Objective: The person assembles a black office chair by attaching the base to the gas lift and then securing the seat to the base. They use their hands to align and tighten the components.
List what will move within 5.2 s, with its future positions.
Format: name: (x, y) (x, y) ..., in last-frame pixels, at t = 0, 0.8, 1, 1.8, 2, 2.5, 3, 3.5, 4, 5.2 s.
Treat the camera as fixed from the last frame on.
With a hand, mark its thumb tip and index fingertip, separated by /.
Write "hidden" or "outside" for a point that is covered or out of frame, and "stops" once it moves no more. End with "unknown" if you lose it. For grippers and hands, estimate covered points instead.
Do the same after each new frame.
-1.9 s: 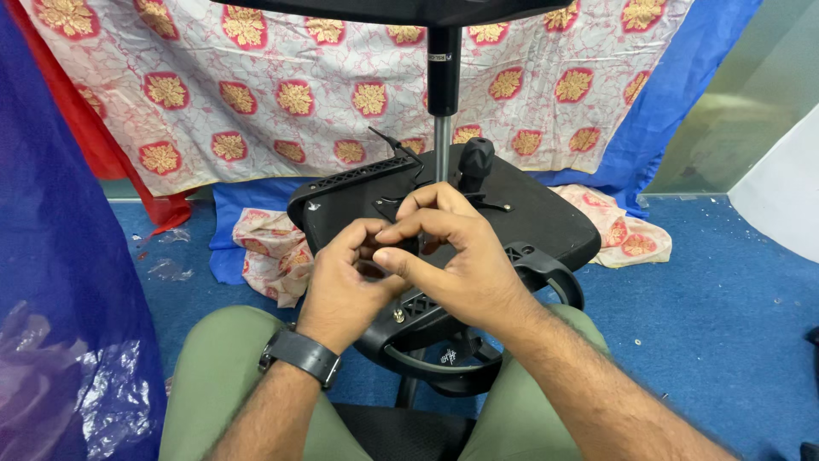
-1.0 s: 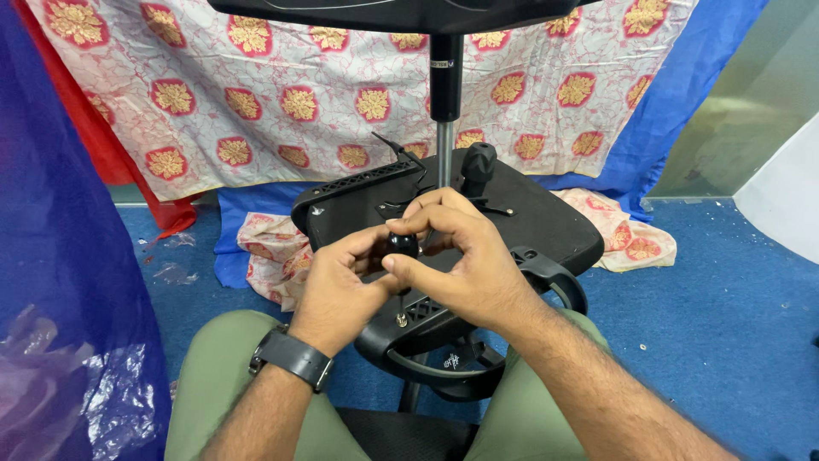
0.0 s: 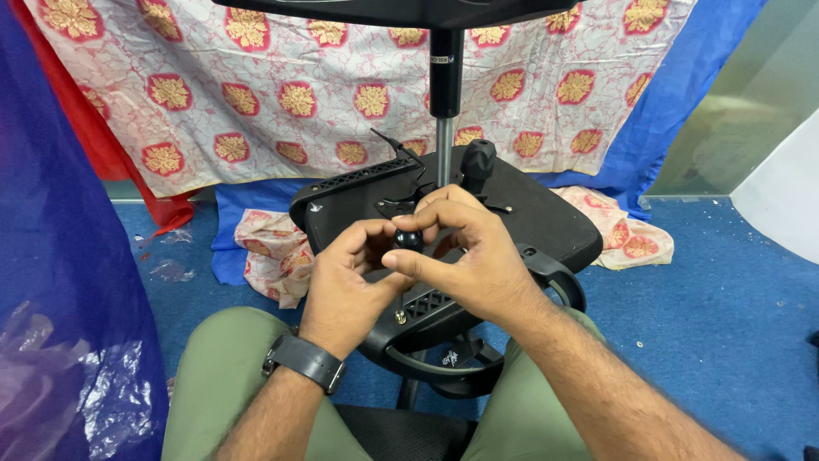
left hand: (416, 269)/(402, 230) (418, 251)/(410, 210) (420, 260)/(398, 233) (430, 270)/(408, 240) (426, 268)/(409, 236) (417, 265)/(410, 234) (425, 279)/(407, 257) (414, 272)/(419, 238) (424, 273)/(397, 257) (418, 273)/(418, 236)
right hand: (390, 263)/(397, 230) (416, 245)/(409, 214) (408, 256)/(400, 225) (400, 260)/(402, 237) (382, 271)/(389, 251) (417, 243)/(407, 217) (383, 277)/(383, 239) (401, 260)/(393, 217) (383, 263)/(396, 234) (407, 248)/(408, 223)

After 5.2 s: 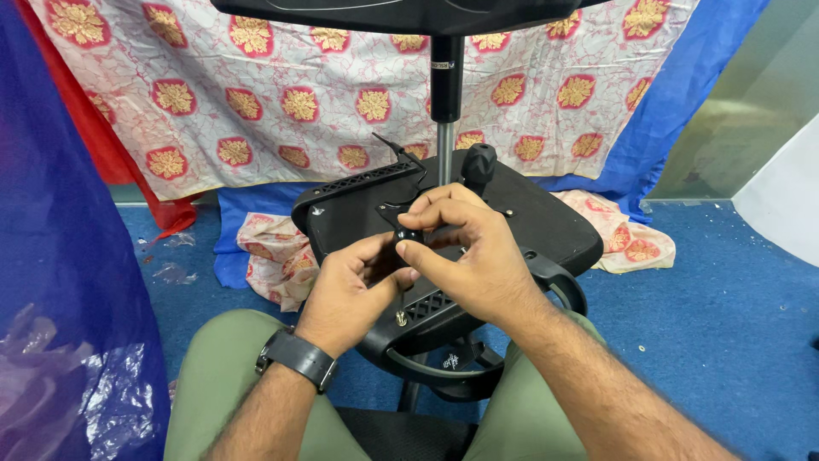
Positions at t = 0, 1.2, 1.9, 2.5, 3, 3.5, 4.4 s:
left hand: (416, 276)/(416, 239) (403, 278)/(390, 256) (417, 276)/(404, 248) (414, 274)/(393, 254) (412, 268)/(417, 234) (404, 272)/(385, 247) (411, 274)/(395, 246)
right hand: (404, 251)/(405, 227) (378, 285)/(382, 244) (383, 261)/(410, 241) (376, 269)/(386, 244) (402, 252)/(402, 228) (376, 267)/(383, 240) (384, 271)/(386, 236)

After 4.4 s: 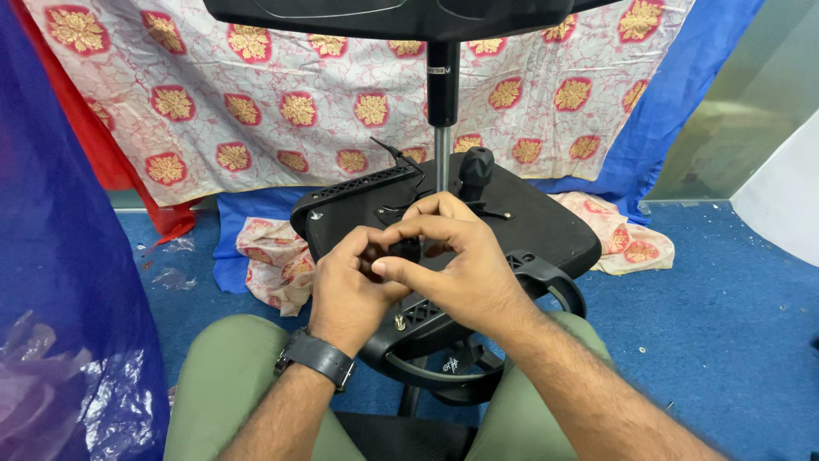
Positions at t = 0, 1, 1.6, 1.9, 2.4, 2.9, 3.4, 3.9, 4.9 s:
black-handled screwdriver: (404, 254) (401, 259) (393, 260) (385, 261) (401, 257) (407, 251) (402, 257) (398, 259) (394, 253)
left hand: (411, 276)/(396, 248) (410, 282)/(393, 258) (399, 278)/(387, 252) (407, 274)/(399, 243) (406, 275)/(403, 247) (420, 275)/(413, 235) (412, 270)/(396, 247) (404, 274)/(401, 249) (406, 283)/(408, 248)
right hand: (385, 272)/(387, 238) (377, 279)/(381, 242) (379, 285)/(377, 243) (379, 280)/(386, 230) (384, 275)/(393, 236) (397, 254)/(409, 225) (373, 270)/(381, 246) (399, 265)/(388, 232) (391, 261)/(393, 219)

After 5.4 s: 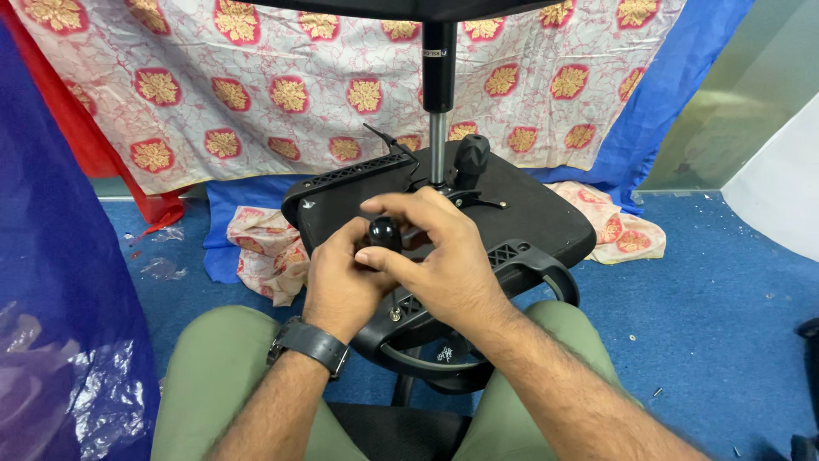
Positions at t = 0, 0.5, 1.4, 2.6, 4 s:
black-handled screwdriver: (385, 245) (379, 251) (384, 247) (484, 248) (503, 305)
black lattice loop armrest: (461, 318) (461, 318) (461, 318) (461, 318) (460, 341)
metal bolt: (395, 312) (395, 312) (392, 309) (408, 250) (408, 250)
left hand: (400, 266)/(381, 241) (387, 277)/(373, 248) (395, 313)/(391, 300) (395, 292)/(394, 275) (418, 360)/(420, 311)
right hand: (366, 258)/(372, 206) (365, 275)/(355, 215) (379, 265)/(371, 210) (508, 217)/(532, 196) (481, 292)/(483, 265)

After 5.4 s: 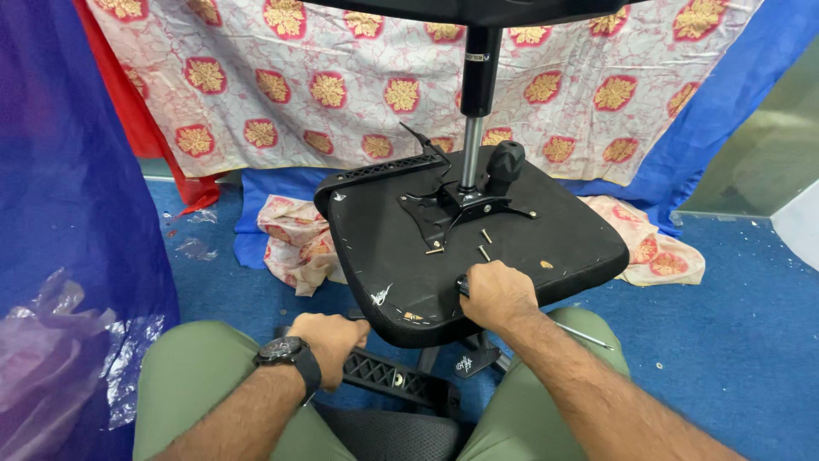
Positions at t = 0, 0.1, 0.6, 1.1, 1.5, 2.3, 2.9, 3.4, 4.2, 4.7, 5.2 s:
black-handled screwdriver: (525, 311) (522, 309) (526, 314) (560, 252) (591, 211) (602, 231) (621, 256) (600, 265) (519, 261) (505, 263) (595, 249)
black lattice loop armrest: (388, 379) (381, 375) (343, 362) stops
black chair seat with gas lift: (466, 230) (465, 231) (464, 233) (457, 243) (462, 235) (456, 247) (468, 261) (471, 262) (470, 256) (464, 255) (464, 251)
left hand: (325, 377)/(355, 345) (318, 375)/(344, 343) (334, 259)/(342, 296) (376, 276)/(373, 282) (374, 274)/(371, 282) (359, 265)/(345, 267) (368, 281)/(334, 266) (383, 287)/(367, 319) (499, 345)/(469, 377) (367, 287)/(337, 294) (381, 270)/(374, 288)
right hand: (469, 295)/(476, 292) (467, 299)/(476, 292) (475, 302)/(480, 294) (539, 254)/(561, 254) (566, 216)/(602, 210) (576, 229)/(614, 249) (594, 254)/(632, 268) (552, 244)/(570, 242) (512, 276)/(502, 240) (504, 280)/(493, 241) (574, 254)/(598, 248)

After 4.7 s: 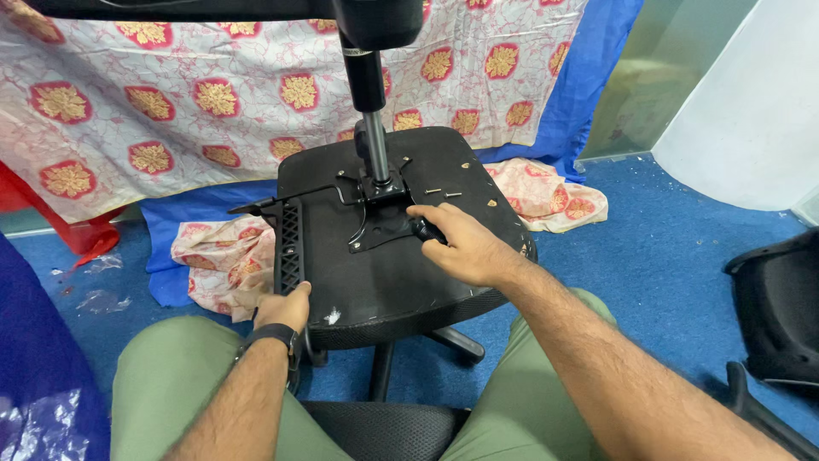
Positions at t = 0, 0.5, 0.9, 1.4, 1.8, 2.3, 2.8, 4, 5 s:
black-handled screwdriver: (429, 230) (513, 203) (514, 180) (507, 181) (523, 195) (477, 176) (396, 257) (373, 255) (371, 268)
black chair seat with gas lift: (390, 230) (392, 228) (401, 225) (395, 226) (401, 232) (387, 226) (373, 216) stops
left hand: (306, 285)/(277, 299) (315, 264)/(314, 284) (329, 261)/(312, 283) (330, 269)/(316, 275) (337, 267)/(320, 285) (350, 283)/(331, 321) (383, 283)/(390, 248) (370, 271)/(375, 232) (365, 269)/(372, 249)
right hand: (430, 246)/(414, 212) (496, 210)/(516, 201) (489, 191)/(514, 196) (482, 194)/(516, 198) (500, 205)/(518, 204) (467, 156)/(471, 125) (388, 259)/(382, 213) (367, 255)/(367, 215) (363, 265)/(352, 233)

